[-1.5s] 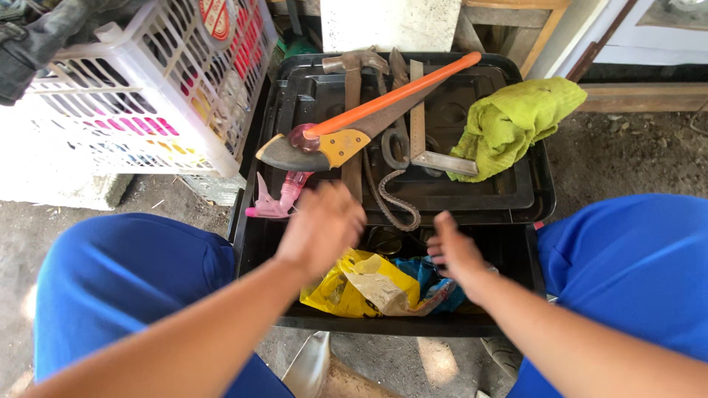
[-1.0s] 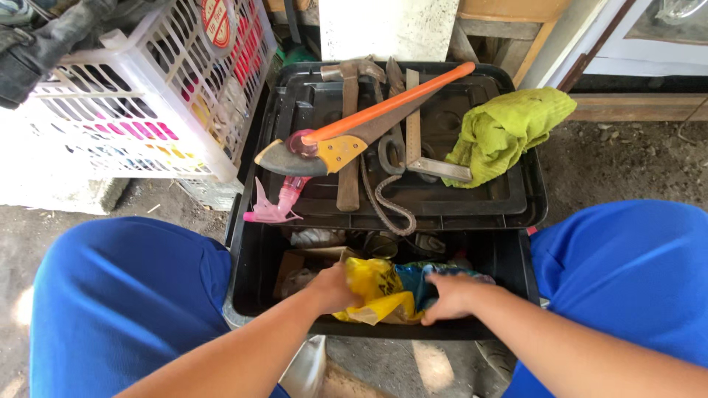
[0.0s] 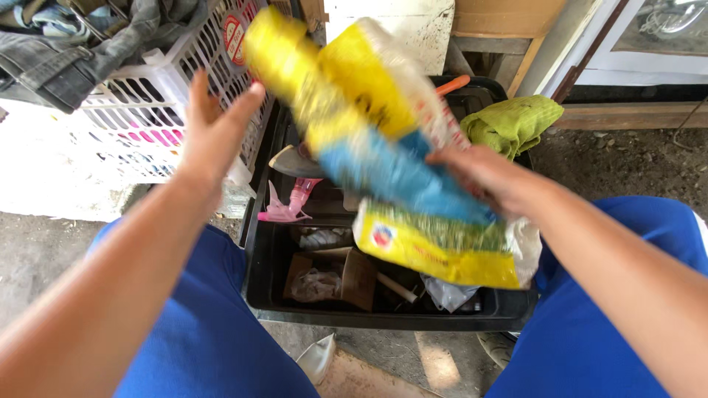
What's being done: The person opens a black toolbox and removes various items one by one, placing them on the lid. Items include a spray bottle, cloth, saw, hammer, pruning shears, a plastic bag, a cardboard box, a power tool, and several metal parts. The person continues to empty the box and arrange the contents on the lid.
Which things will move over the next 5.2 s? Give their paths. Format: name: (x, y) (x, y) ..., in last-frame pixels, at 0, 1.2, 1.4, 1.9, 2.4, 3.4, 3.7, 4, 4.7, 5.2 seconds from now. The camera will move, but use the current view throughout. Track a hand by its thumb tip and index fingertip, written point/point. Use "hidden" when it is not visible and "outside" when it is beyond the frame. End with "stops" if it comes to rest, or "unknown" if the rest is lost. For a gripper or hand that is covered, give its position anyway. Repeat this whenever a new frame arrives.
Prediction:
yellow and blue plastic rice sack: (393, 166) (385, 121) (361, 112) (306, 44) (302, 79) (310, 87) stops
small cardboard box with red print: (330, 277) (330, 277) (330, 277) (330, 277) (330, 277) (344, 262) (340, 270) (341, 273) (368, 271) (445, 172)
left hand: (260, 93)/(202, 73) (339, 133)/(373, 144) (377, 149)/(365, 150) (291, 38)/(292, 63) (309, 100)/(306, 106) (358, 263)/(347, 262) (343, 289)/(340, 283) (343, 295)/(344, 288) (356, 286)/(345, 277) (415, 161)/(435, 139)
right hand: (433, 160)/(441, 175) (423, 143)/(425, 133) (387, 169)/(389, 153) (446, 173)/(448, 156) (421, 256)/(413, 256) (449, 228)/(445, 214) (448, 231)/(446, 218) (448, 231)/(446, 221) (438, 230)/(440, 225) (445, 246)/(439, 241)

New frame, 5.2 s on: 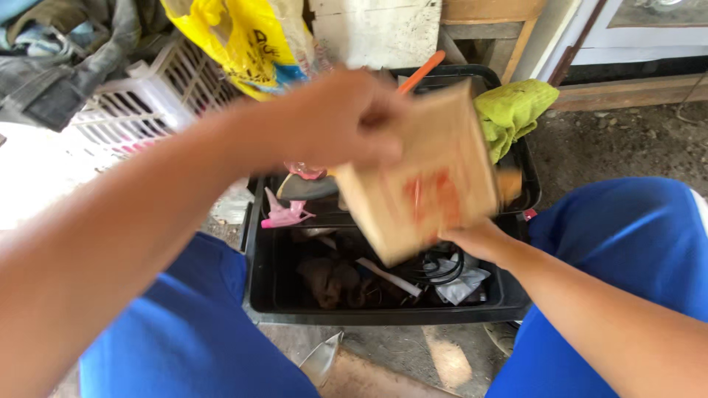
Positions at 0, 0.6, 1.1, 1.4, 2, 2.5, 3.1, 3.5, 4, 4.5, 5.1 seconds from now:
small cardboard box with red print: (418, 171) (463, 105) (450, 109) stops
small whitish plastic bag: (459, 281) (459, 281) (459, 281) (459, 281) (459, 281) (459, 281) (459, 281) (440, 279) (389, 280) (381, 268) (380, 227)
left hand: (393, 158)/(415, 132) (415, 126)/(437, 108) (354, 248)/(355, 256) (352, 257)/(348, 248) (359, 224)/(358, 219) (351, 227)/(349, 219) (361, 232)/(359, 227) (367, 246)/(361, 244) (380, 277)/(382, 281) (362, 267)/(364, 256) (362, 218)/(356, 207)
right hand: (440, 237)/(434, 232) (444, 246)/(435, 239) (431, 223)/(432, 223) (423, 246)/(421, 250) (416, 267)/(425, 242) (418, 276)/(430, 253) (467, 260)/(476, 253) (448, 289)/(450, 292) (401, 292)/(395, 288) (403, 280)/(396, 275) (409, 214)/(405, 213)

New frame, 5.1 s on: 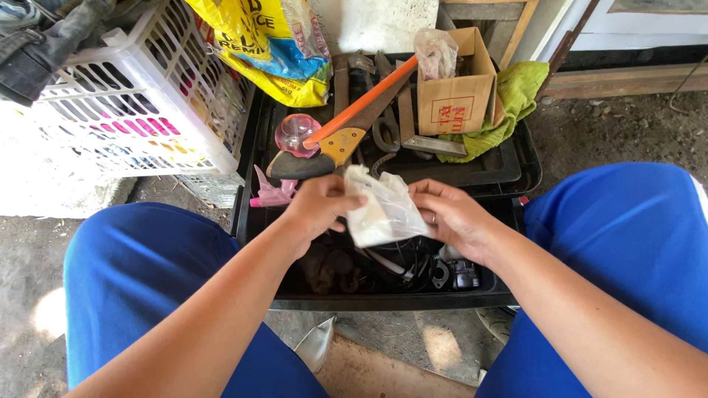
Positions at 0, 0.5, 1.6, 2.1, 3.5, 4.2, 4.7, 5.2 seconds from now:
yellow and blue plastic rice sack: (271, 44) (271, 44) (269, 35) (251, 29) stops
small whitish plastic bag: (383, 208) (330, 117) hidden hidden hidden hidden hidden hidden
gray metal carburetor with flange: (461, 273) (461, 273) (461, 273) (461, 273) (441, 253) (444, 258) (435, 229) (443, 152)
left hand: (362, 200)/(355, 190) (296, 114)/(282, 110) outside (381, 254)/(381, 240) (387, 280)/(384, 274) (381, 277)/(375, 266) (370, 213)/(375, 235) (363, 215)/(363, 242)
right hand: (411, 197)/(407, 196) (433, 199)/(428, 200) (427, 221)/(420, 223) (435, 260)/(432, 260) (442, 282)/(468, 259) (444, 276)/(457, 249) (437, 238)/(442, 215) (458, 171)/(466, 116)

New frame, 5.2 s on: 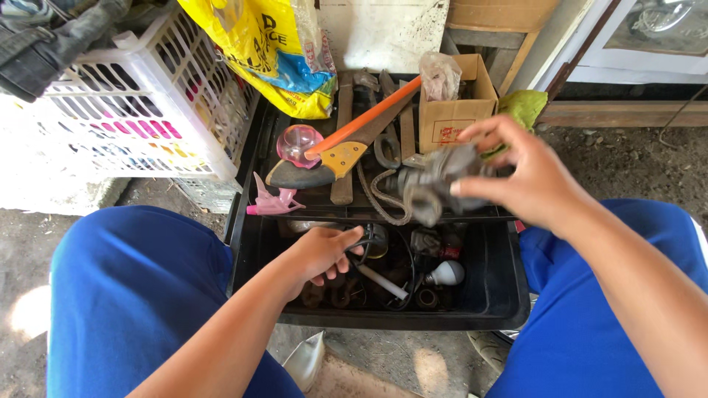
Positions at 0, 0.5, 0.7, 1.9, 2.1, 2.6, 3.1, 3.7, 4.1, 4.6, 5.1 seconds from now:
gray metal carburetor with flange: (442, 179) (384, 115) (389, 122) (396, 135) stops
angle grinder with black cord: hidden hidden hidden (383, 269) (374, 244) (325, 228) (347, 277) (390, 285) (376, 264) (383, 258) (357, 254)
left hand: (359, 231)/(358, 257) (353, 236)/(350, 252) (362, 241)/(351, 261) (372, 256)/(356, 204) (363, 260)/(370, 217) (321, 145)/(319, 166) (258, 135)/(252, 170) (401, 267)/(386, 275) (358, 243)/(348, 250) (375, 220)/(376, 212) (354, 195)/(337, 195)
right hand: (454, 194)/(464, 142) (390, 117)/(412, 104) (397, 126)/(417, 116) (397, 271)/(400, 285) (373, 219)/(367, 249) (375, 246)/(363, 205) (352, 281)/(367, 290) (329, 353)/(339, 345) (423, 283)/(401, 280) (431, 261)/(416, 242) (371, 264)/(366, 258)

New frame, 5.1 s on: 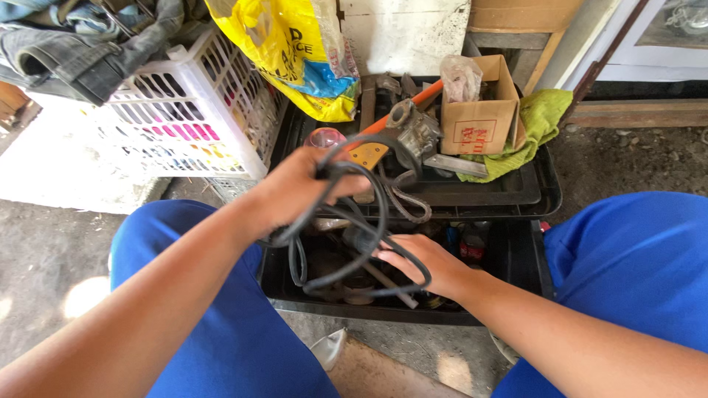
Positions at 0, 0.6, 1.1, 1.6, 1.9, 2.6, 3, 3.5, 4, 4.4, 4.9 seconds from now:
angle grinder with black cord: (371, 245) (395, 247) (411, 232) (388, 211) (346, 205) (344, 147) (421, 84) (361, 109) (356, 131) (351, 125) (353, 125)
left hand: (368, 185)/(352, 187) (312, 139)/(307, 153) (390, 238)/(394, 213) (400, 157)/(383, 137) (286, 125)/(293, 132) (218, 110)/(249, 106) (299, 198)/(306, 198) (334, 96)/(340, 88) (336, 107)/(351, 95) (327, 132)/(344, 100) (309, 166)/(319, 120)
right hand: (385, 258)/(380, 252) (403, 209)/(398, 216) (406, 160)/(402, 172) (335, 99)/(340, 112) (411, 104)/(408, 126) (446, 145)/(401, 157) (489, 17)/(443, 69) (353, 61)/(347, 79) (365, 100)/(371, 100) (362, 116)/(373, 103) (405, 176)/(405, 141)

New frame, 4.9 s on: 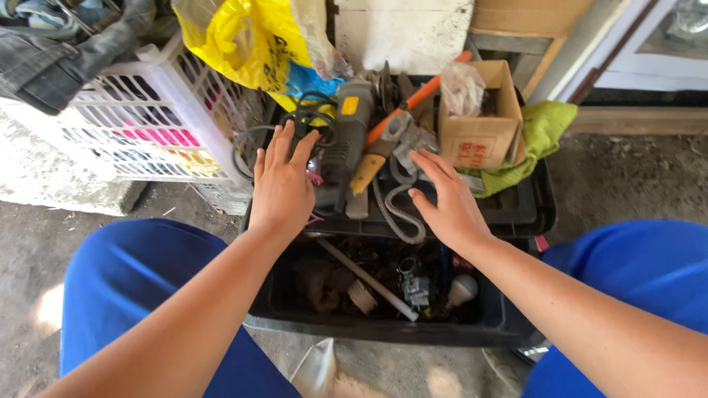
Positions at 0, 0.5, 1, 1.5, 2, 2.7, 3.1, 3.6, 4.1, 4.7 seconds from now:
small tin can with white label: (362, 296) (362, 296) (368, 289) (379, 295) (381, 279) (406, 126) (404, 97) stops
silver metal carburetor: (415, 286) (415, 286) (415, 286) (427, 274) (424, 273) (422, 277) (428, 279) (421, 270) (428, 281) (420, 287)
white plastic pipe: (368, 280) (368, 280) (368, 280) (368, 280) (368, 280) (368, 280) (368, 280) (368, 280) (393, 304) (381, 303)
left hand: (303, 179)/(314, 128) (361, 274)/(363, 272) (365, 300)/(356, 283) (384, 294)/(367, 269) (371, 279)/(355, 266) (386, 127)/(392, 130) (388, 140)/(386, 145) (377, 257)/(379, 262) (387, 276)/(385, 285) (383, 289)/(383, 295)
right hand: (411, 191)/(411, 152) (444, 274)/(444, 277) (424, 283)/(433, 289) (423, 288)/(447, 281) (422, 286)/(446, 277) (433, 276)/(455, 264) (438, 280)/(456, 271) (427, 285)/(448, 277) (421, 280)/(447, 284) (417, 286)/(429, 296)

